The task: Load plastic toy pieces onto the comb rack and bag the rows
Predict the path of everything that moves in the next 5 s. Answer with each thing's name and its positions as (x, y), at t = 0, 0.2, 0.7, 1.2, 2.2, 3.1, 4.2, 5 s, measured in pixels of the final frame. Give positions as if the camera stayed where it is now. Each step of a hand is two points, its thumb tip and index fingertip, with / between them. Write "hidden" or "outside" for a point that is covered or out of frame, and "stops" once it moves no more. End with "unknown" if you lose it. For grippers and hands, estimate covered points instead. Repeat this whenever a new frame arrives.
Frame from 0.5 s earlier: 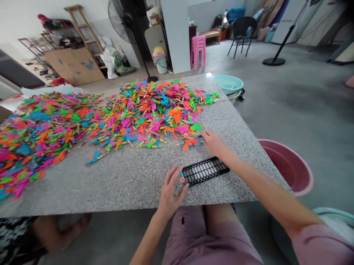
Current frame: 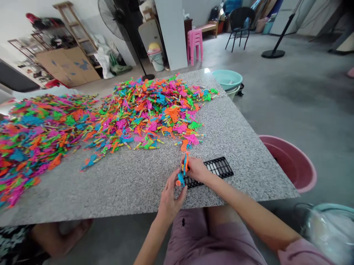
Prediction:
orange and blue toy pieces: (185, 163) (182, 167) (177, 165) (180, 166) (177, 163) (179, 168) hidden hidden
pink toy pieces: (191, 139) (191, 139) (190, 138) (203, 170) (185, 180) (187, 179) (185, 183) (185, 184)
orange toy piece: (184, 146) (184, 146) (184, 146) (184, 162) (179, 159) (179, 170) hidden hidden
blue and orange toy pieces: hidden hidden hidden hidden hidden (208, 155) (181, 169) (182, 169)
left hand: (184, 187)/(179, 171) (175, 183)/(175, 167) (180, 172)/(182, 166) (182, 174)/(182, 163) (187, 179)/(181, 162) (187, 179)/(181, 164) (186, 178)/(184, 166) (186, 179)/(183, 164)
right hand: (183, 170)/(180, 165) (183, 171)/(177, 161) (193, 143)/(188, 137) (195, 179)/(195, 177) (187, 156)/(186, 159) (196, 169)/(198, 166) (183, 171)/(177, 164) (194, 185)/(194, 183)

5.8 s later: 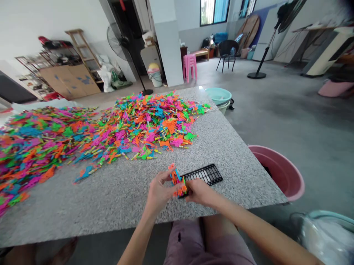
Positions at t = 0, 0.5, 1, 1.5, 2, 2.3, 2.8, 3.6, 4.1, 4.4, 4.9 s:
pink toy pieces: hidden (179, 150) (195, 157) (194, 170) (187, 174) (182, 174) (181, 173) (179, 170) stops
green and orange toy pieces: hidden hidden (184, 142) (184, 142) (184, 142) (184, 142) (184, 143) (187, 184) (184, 187) stops
green toy pieces: hidden hidden hidden hidden (192, 135) (192, 135) (192, 135) (192, 135) (190, 136) (194, 146) (214, 147)
left hand: (183, 183)/(177, 169) (176, 180)/(179, 172) (184, 190)/(188, 182) (184, 192)/(188, 184) (184, 191)/(187, 180) (186, 190)/(188, 182) (186, 192)/(187, 185) (189, 194)/(187, 175) (186, 190)/(186, 180) stops
right hand: (187, 194)/(186, 188) (185, 160)/(182, 158) (192, 173)/(195, 175) (186, 174)/(186, 170) (184, 179)/(182, 176) (179, 179)/(178, 177) (193, 147)/(189, 147) (189, 193)/(186, 187) (194, 142)/(189, 135) (200, 151)/(195, 145) (223, 144)/(218, 144)

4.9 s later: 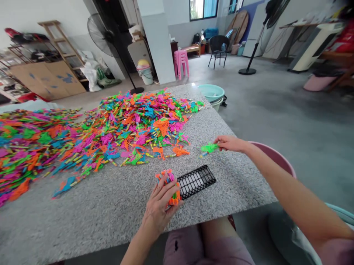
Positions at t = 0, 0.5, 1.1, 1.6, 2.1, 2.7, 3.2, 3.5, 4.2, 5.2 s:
green toy pieces: (209, 148) (225, 152) (180, 176) (175, 177) (176, 180) (174, 175) (172, 175) (171, 174) (169, 173) (173, 174)
orange toy pieces: (180, 151) (180, 151) (180, 151) (178, 149) (185, 152) (197, 187) (179, 194) (180, 197) (164, 172) (190, 168)
green and pink toy pieces: hidden hidden hidden hidden hidden hidden hidden hidden (173, 139) (195, 160)
left hand: (179, 200)/(179, 187) (178, 200)/(180, 188) (179, 202)/(180, 189) (180, 201)/(180, 190) (185, 195)/(185, 186) (184, 206)/(180, 199) (183, 203)/(182, 180) (182, 195)/(183, 179) (180, 193)/(184, 184) (180, 199)/(183, 187)
right hand: (218, 144)/(212, 145) (231, 158)/(232, 149) (177, 182)/(173, 175) (171, 165)/(167, 159) (194, 155)/(193, 152) (182, 196)/(182, 194) (183, 193)/(180, 194) (184, 196)/(180, 197) (177, 141)/(173, 136) (184, 171)/(185, 171)

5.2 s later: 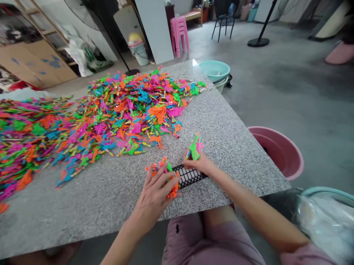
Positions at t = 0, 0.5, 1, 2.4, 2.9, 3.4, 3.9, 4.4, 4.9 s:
green and pink toy pieces: (195, 148) (176, 167) (172, 168) (170, 163) (170, 169) (170, 169) hidden hidden hidden
orange and blue toy pieces: (176, 129) (176, 129) (175, 129) (178, 186) (177, 182) (177, 182) hidden hidden hidden
small pink toy fragment: hidden hidden hidden (175, 152) (168, 139) hidden hidden hidden hidden
orange and blue toy pieces: hidden hidden hidden (152, 143) (152, 143) (153, 141) (183, 131) (197, 161) (176, 165)
left hand: (178, 192)/(181, 179) (179, 192)/(182, 181) (180, 191)/(179, 181) (182, 191)/(183, 176) (115, 155)/(135, 149) outside/(31, 140) (190, 211)/(189, 185) (179, 191)/(184, 179) (178, 189)/(183, 181)
right hand: (183, 161)/(184, 160) (175, 168)/(176, 169) (180, 141)/(174, 137) (185, 186)/(179, 178) (172, 144)/(169, 141) (165, 140)/(157, 138) (179, 142)/(178, 141) (189, 164)/(188, 161) (176, 170)/(171, 166)

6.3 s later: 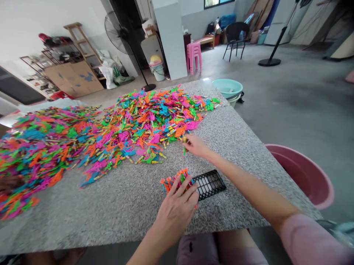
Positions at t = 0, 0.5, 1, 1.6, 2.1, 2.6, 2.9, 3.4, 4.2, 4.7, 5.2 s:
green and pink toy pieces: (184, 145) (213, 159) (205, 190) (195, 202) hidden hidden hidden hidden hidden hidden hidden
green and pink toy pieces: hidden hidden hidden hidden (188, 152) (196, 183) (194, 180) (190, 179) (190, 181) hidden hidden
blue and orange toy pieces: hidden hidden hidden hidden (161, 154) (161, 154) (161, 154) (161, 154) (170, 151) (204, 188) (200, 202)
left hand: (198, 204)/(199, 198) (198, 203)/(201, 196) (200, 204)/(201, 195) (201, 211)/(199, 197) (200, 210)/(199, 196) (198, 205)/(199, 194) (200, 207)/(201, 194) (201, 211)/(201, 194) (198, 211)/(201, 196) (198, 207)/(201, 196) (202, 211)/(204, 194)
right hand: (185, 146)/(183, 146) (223, 163)/(217, 161) (201, 197)/(200, 193) (175, 169)/(172, 164) (189, 166)/(188, 166) (194, 183)/(191, 182) (191, 182)/(189, 182) (189, 185)/(189, 187) (179, 151)/(175, 150) (202, 203)/(202, 202) (205, 206)/(199, 201)

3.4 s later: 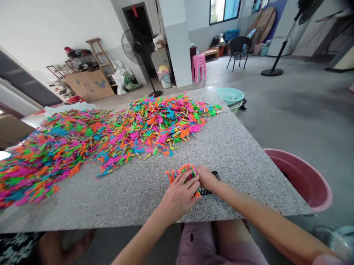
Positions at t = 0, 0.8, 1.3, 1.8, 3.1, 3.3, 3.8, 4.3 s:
blue and orange toy pieces: (166, 152) (175, 150) (205, 184) (201, 195) (197, 195) (198, 193) hidden hidden
pink toy pieces: hidden hidden (167, 147) (167, 147) (203, 175) (200, 170) stops
orange toy pieces: hidden hidden (186, 133) (186, 133) (186, 133) (186, 133) (186, 133) (200, 143)
left hand: (201, 196)/(202, 183) (199, 197)/(202, 184) (199, 193)/(202, 184) (202, 196)/(205, 183) (196, 191)/(203, 181) (197, 189)/(203, 181) (201, 196)/(202, 183) (201, 193)/(204, 181)
right hand: (192, 178)/(192, 180) (184, 149)/(181, 149) (203, 194)/(203, 194) (206, 197)/(200, 193) (198, 175)/(196, 174) (195, 175)/(193, 174) (184, 142)/(177, 137) (211, 153)/(203, 150)

